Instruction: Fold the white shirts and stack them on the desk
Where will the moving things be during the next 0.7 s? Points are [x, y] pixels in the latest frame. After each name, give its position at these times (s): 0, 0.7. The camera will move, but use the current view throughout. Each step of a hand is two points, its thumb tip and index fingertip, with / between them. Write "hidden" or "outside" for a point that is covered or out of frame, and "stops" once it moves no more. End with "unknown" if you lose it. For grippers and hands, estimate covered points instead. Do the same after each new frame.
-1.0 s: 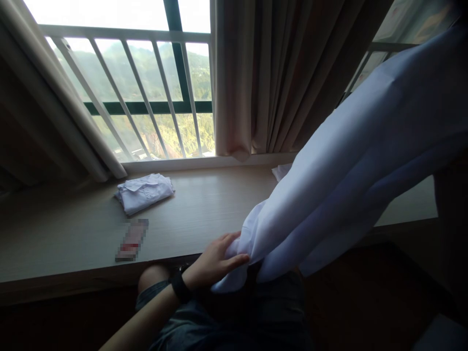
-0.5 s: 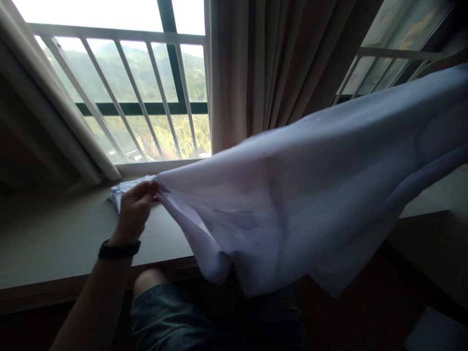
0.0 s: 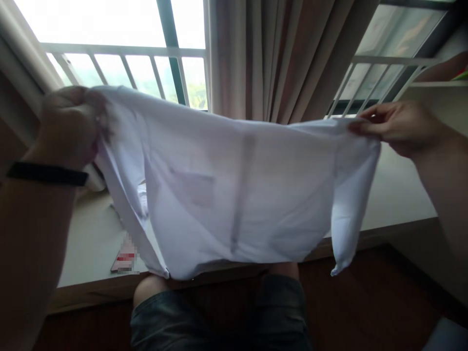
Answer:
white long-sleeved shirt: [240, 190] [230, 241]
left hand: [103, 105]/[106, 108] [219, 238]/[217, 239]
right hand: [402, 98]/[361, 137] [218, 235]/[218, 231]

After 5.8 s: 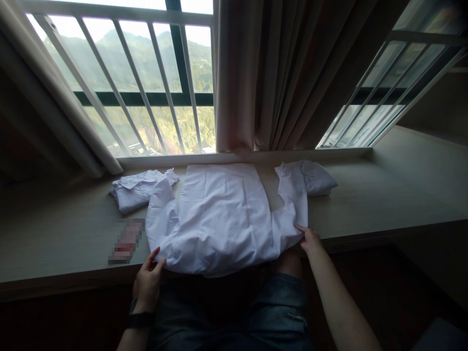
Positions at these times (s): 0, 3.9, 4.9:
left hand: [166, 255]/[159, 247] [231, 239]/[232, 226] [226, 238]/[229, 222]
right hand: [295, 223]/[296, 221] [331, 169]/[333, 158] [228, 169]/[227, 171]

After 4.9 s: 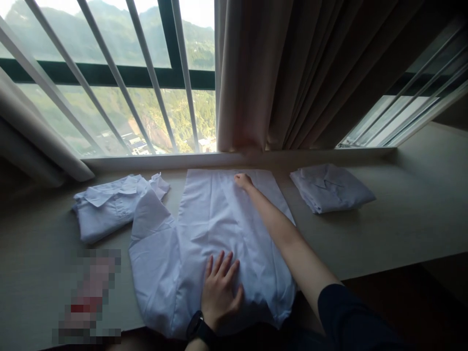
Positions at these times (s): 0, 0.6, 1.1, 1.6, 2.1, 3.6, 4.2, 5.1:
white long-sleeved shirt: [223, 249] [230, 254] [233, 252] [234, 250] [234, 250] [238, 255] [241, 264] [238, 268]
right hand: [235, 177]/[233, 179] [295, 256]/[300, 238] [293, 244]/[290, 237] [297, 241]/[291, 238] [307, 252]/[308, 254] [256, 275]/[254, 256] [261, 277]/[257, 258] [261, 278]/[257, 258]

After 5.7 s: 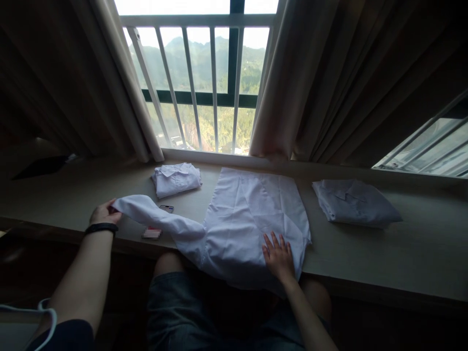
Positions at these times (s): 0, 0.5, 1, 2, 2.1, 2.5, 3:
white long-sleeved shirt: [250, 226] [250, 227] [249, 229] [252, 231] [252, 232] [245, 240] [247, 234]
left hand: [117, 201]/[111, 200] [102, 180]/[114, 183] [85, 161]/[100, 161] [252, 232]/[249, 208] [239, 241]/[234, 218] [185, 249]/[186, 249] [193, 267]/[199, 262]
right hand: [265, 247]/[265, 235] [265, 248]/[265, 235] [265, 249]/[265, 236] [257, 200]/[254, 200] [261, 199]/[255, 197] [254, 167]/[243, 163] unknown

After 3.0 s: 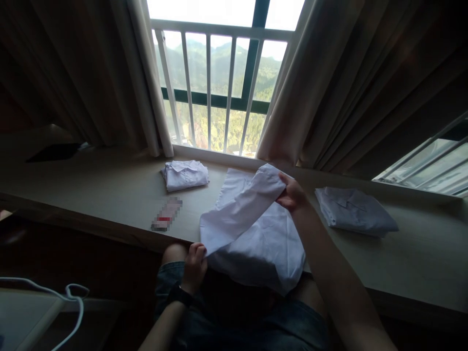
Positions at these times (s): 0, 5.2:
left hand: [202, 255]/[208, 251] [235, 256]/[234, 258]

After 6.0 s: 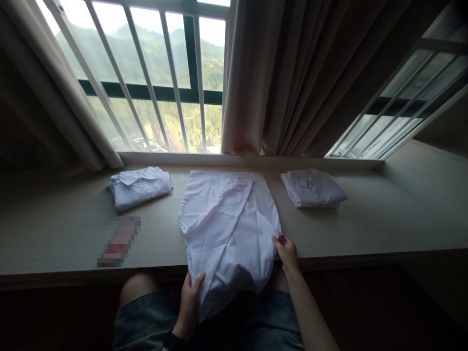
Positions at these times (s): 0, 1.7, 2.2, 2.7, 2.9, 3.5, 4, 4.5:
left hand: [203, 270]/[201, 267] [203, 282]/[203, 281] [214, 313]/[212, 291] [203, 303]/[202, 288] [190, 287]/[188, 278] [205, 243]/[205, 230] [179, 224]/[170, 219] [190, 199]/[186, 194]
right hand: [273, 236]/[278, 236] [245, 297]/[249, 283] [244, 302]/[245, 294] unknown

